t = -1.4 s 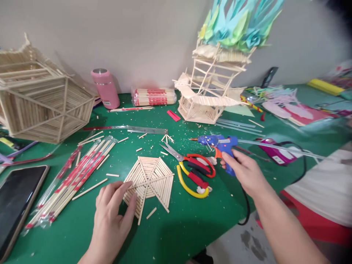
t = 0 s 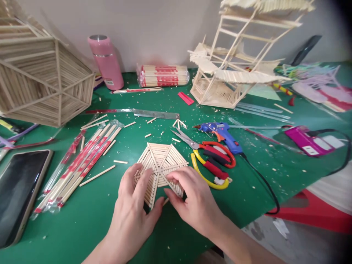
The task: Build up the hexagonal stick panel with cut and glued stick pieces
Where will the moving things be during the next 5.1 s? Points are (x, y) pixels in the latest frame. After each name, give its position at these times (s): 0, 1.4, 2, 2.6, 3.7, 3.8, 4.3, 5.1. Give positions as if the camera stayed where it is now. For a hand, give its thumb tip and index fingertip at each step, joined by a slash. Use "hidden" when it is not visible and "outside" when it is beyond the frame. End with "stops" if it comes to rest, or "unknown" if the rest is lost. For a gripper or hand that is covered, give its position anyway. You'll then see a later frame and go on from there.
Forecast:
short cut wooden stick: (166, 202) (166, 202) (166, 202) (166, 202) (164, 203) (162, 205) (161, 191) (163, 189)
left hand: (156, 192)/(153, 171) (154, 184)/(157, 179) (154, 184)/(157, 179) (154, 183)/(156, 178) (152, 184)/(155, 175) (150, 184)/(155, 175) (146, 187)/(153, 181) (152, 191)/(157, 185)
right hand: (170, 185)/(167, 180) (170, 183)/(168, 189) (173, 181)/(171, 180) (174, 185)/(171, 180) (171, 199)/(166, 201) (167, 202)/(166, 206) (166, 188)/(163, 194) (171, 187)/(170, 186)

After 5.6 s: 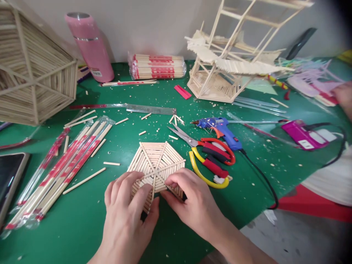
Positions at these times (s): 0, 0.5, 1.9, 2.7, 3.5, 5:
blue hot glue gun: (219, 127) (219, 127) (219, 127) (219, 127) (220, 126) (211, 195)
short cut wooden stick: (161, 189) (161, 189) (161, 190) hidden (163, 213) (163, 213)
left hand: (148, 194)/(151, 189) (149, 194)/(151, 188) (151, 194)/(152, 188) (155, 201)/(162, 194) (151, 220)/(160, 216) (156, 221)/(160, 218)
right hand: (166, 188)/(167, 188) (166, 187)/(167, 187) (166, 188)/(167, 189) (187, 187)/(183, 187) (224, 137)/(227, 133) (221, 228)/(210, 193)

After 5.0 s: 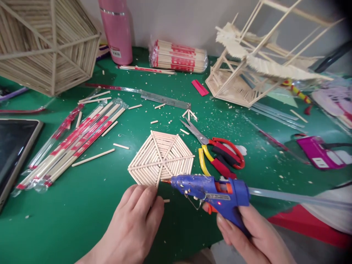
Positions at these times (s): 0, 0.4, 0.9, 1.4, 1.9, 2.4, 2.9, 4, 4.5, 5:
right hand: (223, 227)/(216, 191) (217, 221)/(210, 192) (218, 221)/(211, 190) (216, 218)/(210, 187) (217, 221)/(211, 187) (217, 218)/(211, 187) (219, 218)/(212, 187) (219, 220)/(212, 188) (227, 221)/(215, 205) (225, 218)/(217, 189)

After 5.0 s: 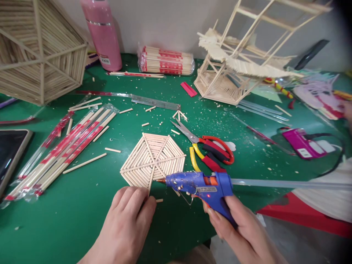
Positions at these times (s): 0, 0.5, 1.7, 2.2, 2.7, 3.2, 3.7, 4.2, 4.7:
blue hot glue gun: (205, 187) (211, 188) (216, 195) (219, 194) (236, 182) (255, 168) (220, 128) stops
short cut wooden stick: (159, 200) (159, 200) (159, 200) (159, 200) (159, 200) (159, 200) (159, 200) (155, 210) (158, 180)
left hand: (151, 206)/(158, 203) (149, 208)/(158, 203) (149, 207)/(158, 203) (149, 207)/(158, 204) (150, 207)/(157, 204) (151, 206)/(158, 203) (149, 205)/(159, 203) (150, 213)/(155, 221) (144, 191)/(153, 189)
right hand: (215, 212)/(207, 185) (220, 216)/(213, 188) (226, 225)/(219, 199) (225, 223)/(219, 200) unknown

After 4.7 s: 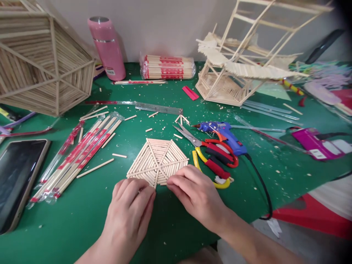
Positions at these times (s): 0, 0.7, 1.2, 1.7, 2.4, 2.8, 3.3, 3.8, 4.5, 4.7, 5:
left hand: (149, 194)/(157, 193) (149, 193)/(157, 193) (149, 192)/(156, 193) (150, 192)/(157, 193) (159, 197)/(163, 188) (161, 197)/(163, 186) (162, 196)/(162, 186) (162, 196)/(163, 186) (160, 197)/(163, 185) (160, 198)/(163, 186) (160, 197)/(161, 191)
right hand: (171, 184)/(167, 186) (169, 183)/(164, 185) (169, 183)/(163, 187) (169, 184)/(163, 186) (191, 177)/(188, 181) (177, 184)/(173, 174) (177, 184)/(171, 173) stops

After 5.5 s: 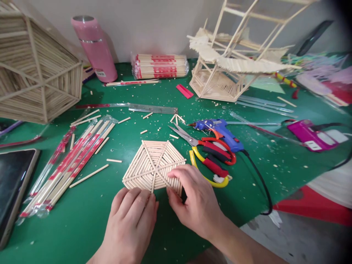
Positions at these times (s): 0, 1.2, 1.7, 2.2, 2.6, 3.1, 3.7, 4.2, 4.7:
short cut wooden stick: (114, 161) (114, 161) (114, 161) (114, 161) (114, 161) (117, 162) (138, 177) (162, 194) (158, 195)
left hand: (153, 202)/(157, 200) (155, 206)/(158, 197) (156, 208)/(159, 199) (138, 212)/(145, 200) (102, 170)/(109, 163) (105, 158)/(109, 166) (133, 181)/(136, 187) (155, 193)/(158, 200) (149, 192)/(156, 191)
right hand: (174, 187)/(167, 177) (169, 189)/(167, 177) (170, 189)/(167, 178) (187, 187)/(182, 178) (224, 191)/(210, 206) (229, 186)/(220, 184) (219, 182)/(223, 171) (173, 197)/(168, 196) (169, 192)/(163, 194)

